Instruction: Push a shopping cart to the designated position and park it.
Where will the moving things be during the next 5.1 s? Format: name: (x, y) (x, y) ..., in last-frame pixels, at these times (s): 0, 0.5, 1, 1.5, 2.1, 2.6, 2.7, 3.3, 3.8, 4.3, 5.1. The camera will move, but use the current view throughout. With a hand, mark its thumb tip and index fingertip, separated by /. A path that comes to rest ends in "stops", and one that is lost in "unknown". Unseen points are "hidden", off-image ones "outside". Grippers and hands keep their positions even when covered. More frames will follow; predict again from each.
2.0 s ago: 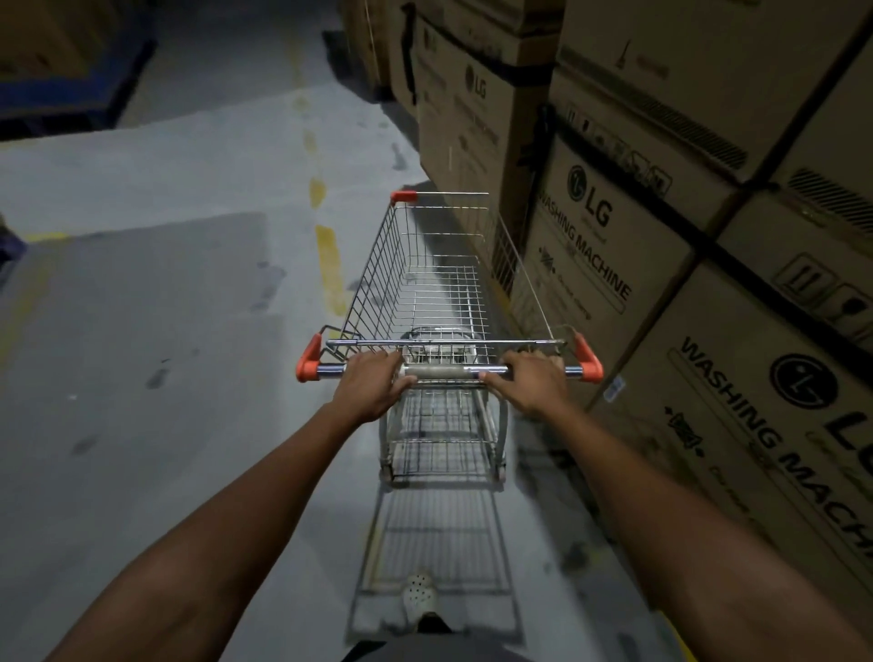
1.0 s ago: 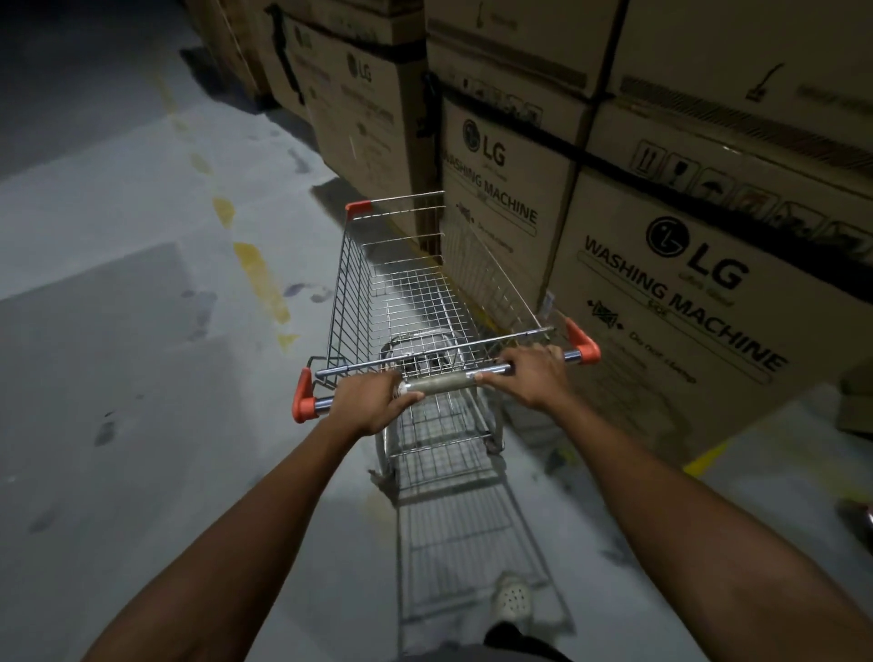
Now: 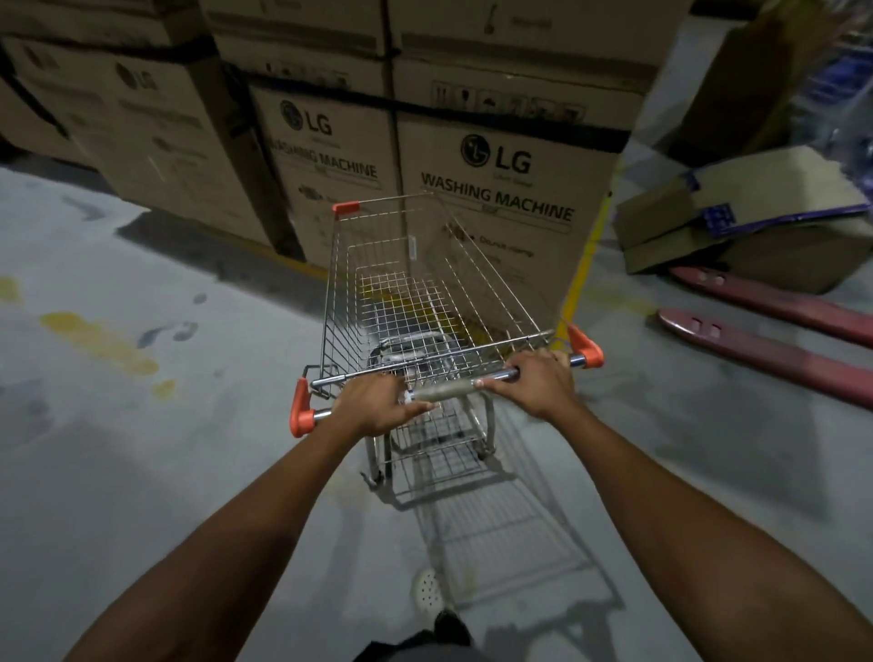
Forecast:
wire shopping cart with one orange front corner: (409, 314) (527, 397) (660, 468) (805, 586) outside outside outside outside outside outside hidden
left hand: (431, 400)/(398, 406) (520, 516)/(477, 512) (630, 626)/(570, 570) outside/(648, 642) outside outside outside outside outside outside unknown
right hand: (477, 378)/(512, 386) (589, 511)/(620, 513) (696, 620)/(731, 643) outside outside outside outside outside outside outside unknown

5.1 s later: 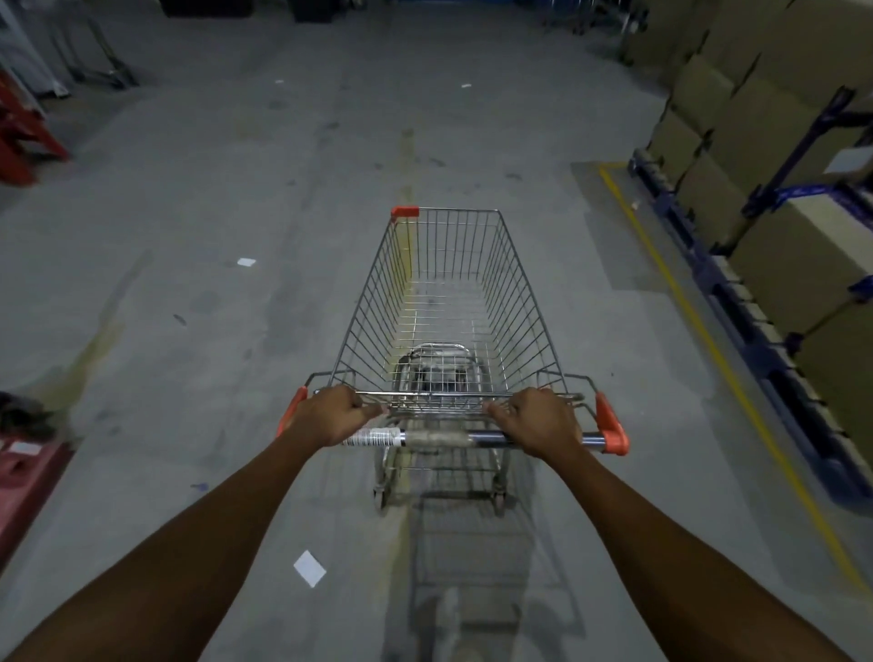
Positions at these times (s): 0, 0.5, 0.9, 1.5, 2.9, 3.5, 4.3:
wire shopping cart with one orange front corner: (443, 328) (425, 222) (409, 169) (421, 107) (428, 29) (449, 8) outside
left hand: (388, 399)/(362, 424) (381, 268)/(361, 293) (373, 208)/(368, 221) (391, 136)/(386, 149) (406, 41)/(400, 54) (428, 21)/(420, 31) (449, 2)/(443, 9)
right hand: (486, 399)/(517, 428) (476, 269)/(488, 287) (454, 210)/(461, 223) (456, 139)/(465, 145) (449, 48)/(454, 56) (462, 25)/(468, 31) (480, 4)/(481, 6)

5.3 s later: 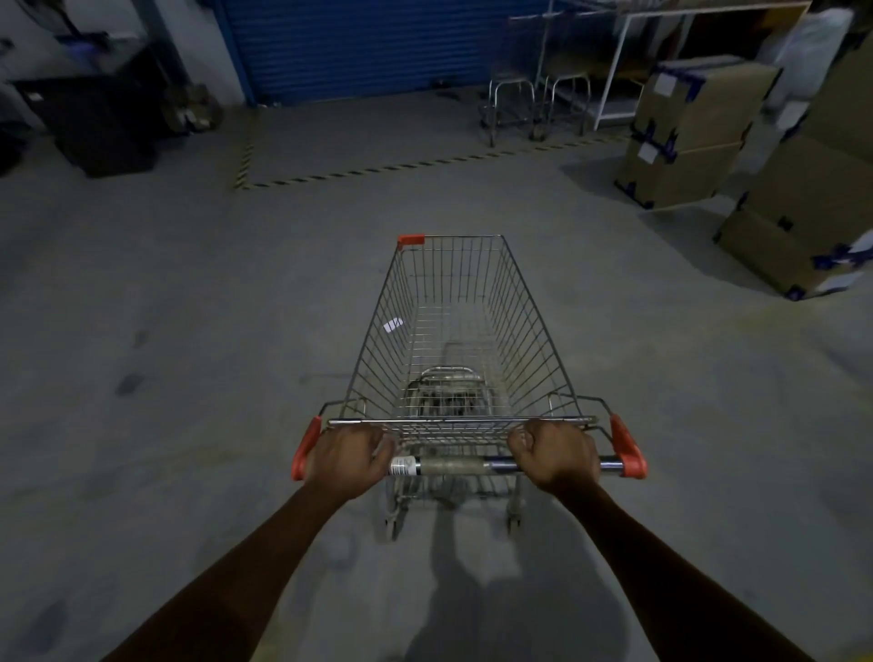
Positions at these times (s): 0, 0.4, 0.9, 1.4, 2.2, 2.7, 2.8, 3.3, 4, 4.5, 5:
wire shopping cart with one orange front corner: (452, 352) (464, 247) (490, 167) (516, 124) (494, 87) (479, 73) (477, 69) (471, 55) (458, 41) (455, 32) (461, 23)
left hand: (390, 436)/(368, 457) (412, 298)/(401, 313) (457, 207)/(445, 222) (492, 153)/(474, 171) (483, 111)/(467, 127) (471, 93)/(456, 111) (469, 88)/(454, 108) (461, 69)/(447, 88) (447, 55)/(436, 69) (447, 43)/(435, 59) (450, 38)/(446, 50)
right hand: (512, 425)/(531, 444) (507, 293)/(522, 310) (526, 201)/(539, 222) (538, 158)/(550, 171) (518, 111)/(528, 120) (501, 92)/(511, 104) (499, 89)/(509, 97) (488, 73)/(496, 83) (472, 55)/(480, 65) (469, 47)/(477, 54) (473, 27)/(481, 43)

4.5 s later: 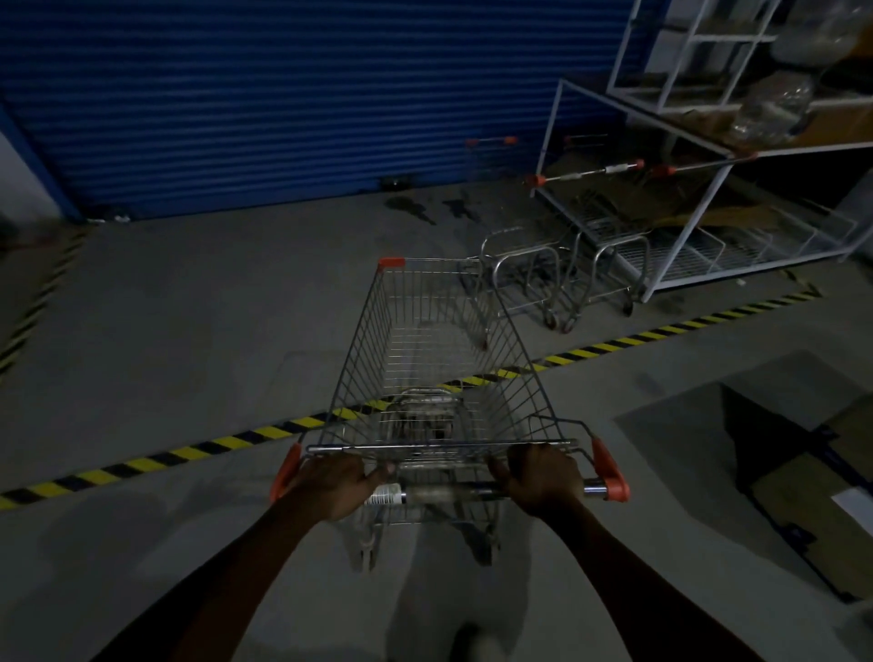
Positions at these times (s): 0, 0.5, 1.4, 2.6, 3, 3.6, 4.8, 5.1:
wire shopping cart with one orange front corner: (430, 375) (445, 261) (425, 187) (437, 155) stops
left hand: (395, 458)/(349, 502) (409, 326)/(397, 344) (408, 236)/(393, 259) (423, 197)/(407, 220) (421, 198)/(405, 223) (422, 194)/(407, 218) (317, 182)/(324, 205) (237, 208)/(238, 231)
right hand: (486, 454)/(518, 474) (485, 313)/(507, 333) (461, 223)/(486, 244) (463, 195)/(478, 207) (463, 195)/(480, 206) (468, 195)/(482, 207) (369, 227)/(388, 225) (328, 318)/(349, 324)

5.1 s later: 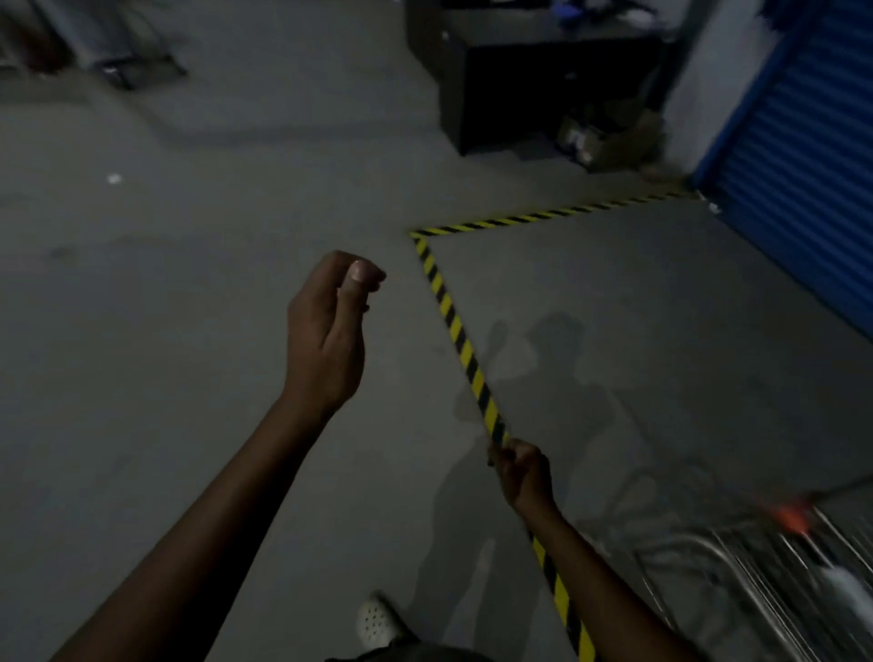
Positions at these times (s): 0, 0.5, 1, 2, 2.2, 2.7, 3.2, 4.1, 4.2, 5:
left hand: (347, 261)/(376, 281) (122, 335)/(150, 363) (130, 322)/(135, 339) outside outside outside outside outside outside outside
right hand: (486, 440)/(494, 473) (213, 337)/(227, 359) (42, 147)/(59, 164) outside outside outside outside outside outside outside

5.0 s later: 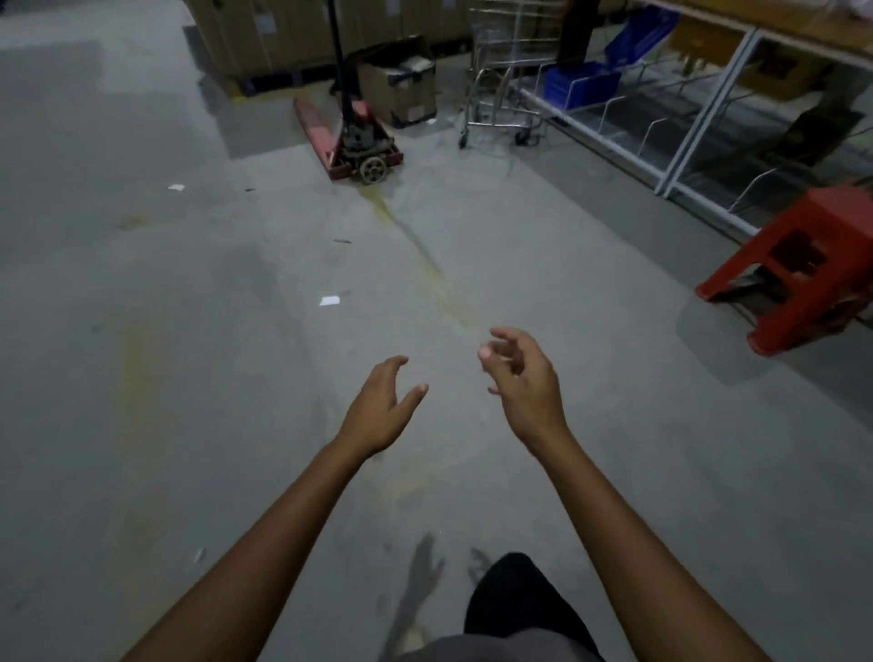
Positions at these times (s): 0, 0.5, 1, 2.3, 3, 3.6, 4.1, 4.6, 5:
wire shopping cart with two orange front corners: (507, 61) (507, 61) (507, 61) (507, 61) (507, 61) outside stops
left hand: (425, 382)/(406, 357) (475, 174)/(463, 167) (479, 22)/(474, 12) outside (445, 7)/(439, 11) outside outside outside outside
right hand: (482, 347)/(489, 333) (515, 136)/(516, 143) (502, 125)/(506, 132) (490, 31)/(495, 37) outside outside outside outside outside

